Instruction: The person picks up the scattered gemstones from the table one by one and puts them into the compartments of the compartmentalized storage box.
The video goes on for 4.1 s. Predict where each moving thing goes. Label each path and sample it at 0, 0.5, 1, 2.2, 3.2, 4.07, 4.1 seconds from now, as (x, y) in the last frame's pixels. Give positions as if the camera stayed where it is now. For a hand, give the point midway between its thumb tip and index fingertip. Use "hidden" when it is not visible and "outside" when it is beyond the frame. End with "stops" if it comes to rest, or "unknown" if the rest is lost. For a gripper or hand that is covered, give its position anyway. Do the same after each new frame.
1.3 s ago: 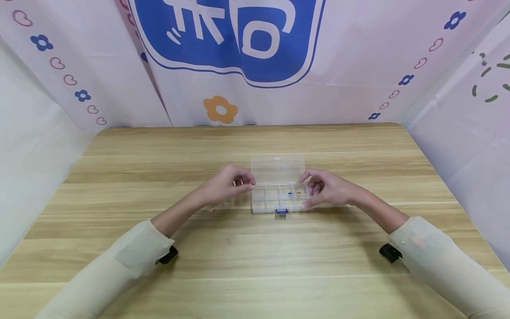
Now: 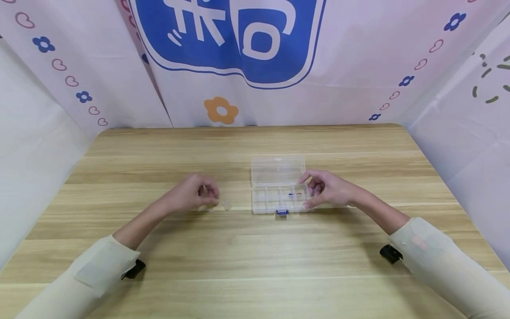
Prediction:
small red gemstone: (218, 203) (220, 203) (221, 200) (230, 189) (243, 187) (263, 186) (263, 186)
left hand: (211, 201) (212, 203) (213, 200) (221, 189) (236, 187) (254, 187) (255, 187)

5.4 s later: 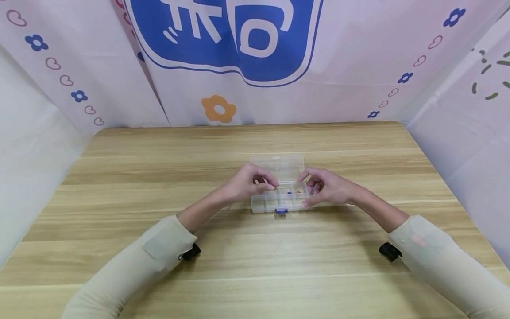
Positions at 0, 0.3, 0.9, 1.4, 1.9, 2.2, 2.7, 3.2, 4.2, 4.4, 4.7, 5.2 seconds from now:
small red gemstone: (276, 188) (278, 188) (283, 190) (286, 193) (289, 195) (291, 205) stops
left hand: (268, 187) (270, 187) (276, 190) (279, 193) (281, 195) (281, 195) (272, 193) (258, 193) (221, 192) (217, 193) (209, 198) (200, 206)

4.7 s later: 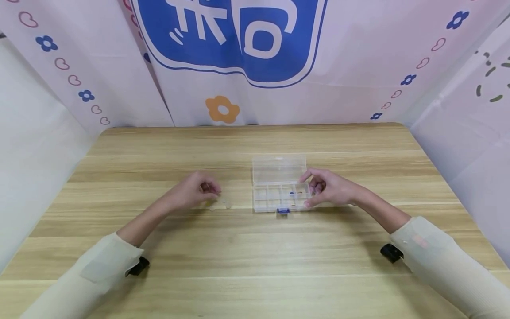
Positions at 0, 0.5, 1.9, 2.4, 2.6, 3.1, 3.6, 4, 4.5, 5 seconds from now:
small yellow gemstone: (211, 204) (211, 204) (215, 199) (218, 196) (221, 195) (226, 192) (235, 190) (239, 188) (243, 186) (251, 185)
left hand: (212, 197) (203, 205) (206, 199) (211, 196) (212, 196) (218, 194) (225, 192) (231, 190) (235, 188) (243, 186)

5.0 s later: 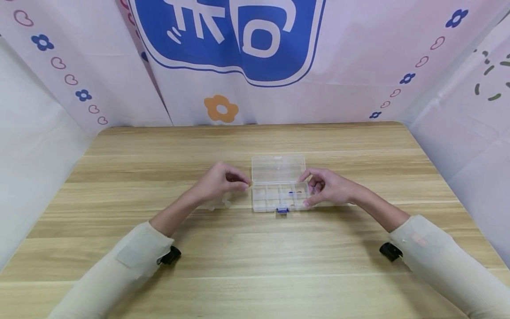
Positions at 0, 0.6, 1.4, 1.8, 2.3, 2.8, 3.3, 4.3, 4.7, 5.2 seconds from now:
small yellow gemstone: (250, 184) (258, 185) (268, 186) (272, 185) (275, 186) (275, 191) stops
left hand: (242, 186) (250, 186) (260, 186) (264, 186) (267, 187) (266, 186) (250, 184) (220, 195) (213, 202) (207, 209)

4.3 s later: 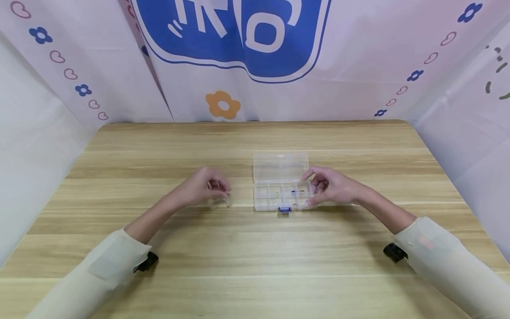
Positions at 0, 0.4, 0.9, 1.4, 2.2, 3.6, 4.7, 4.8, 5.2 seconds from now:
small whitish gemstone: (214, 206) (214, 206) (214, 206) (217, 204) (224, 191) (234, 184) (250, 184) (251, 184) (256, 185)
left hand: (221, 194) (214, 201) (208, 207) (209, 205) (214, 191) (225, 185) (242, 186) stops

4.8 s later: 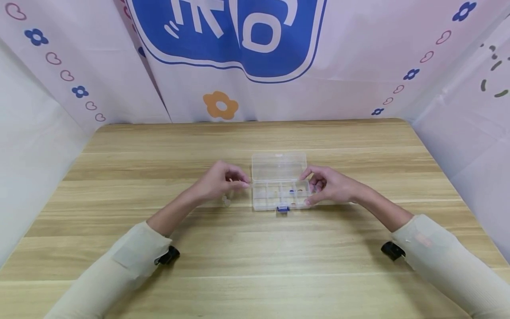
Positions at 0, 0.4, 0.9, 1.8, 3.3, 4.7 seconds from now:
small whitish gemstone: (249, 183) (254, 185) (258, 186) (266, 191) (273, 202) (273, 202)
left hand: (241, 186) (244, 186) (250, 187) (258, 192) (263, 191) (221, 191)

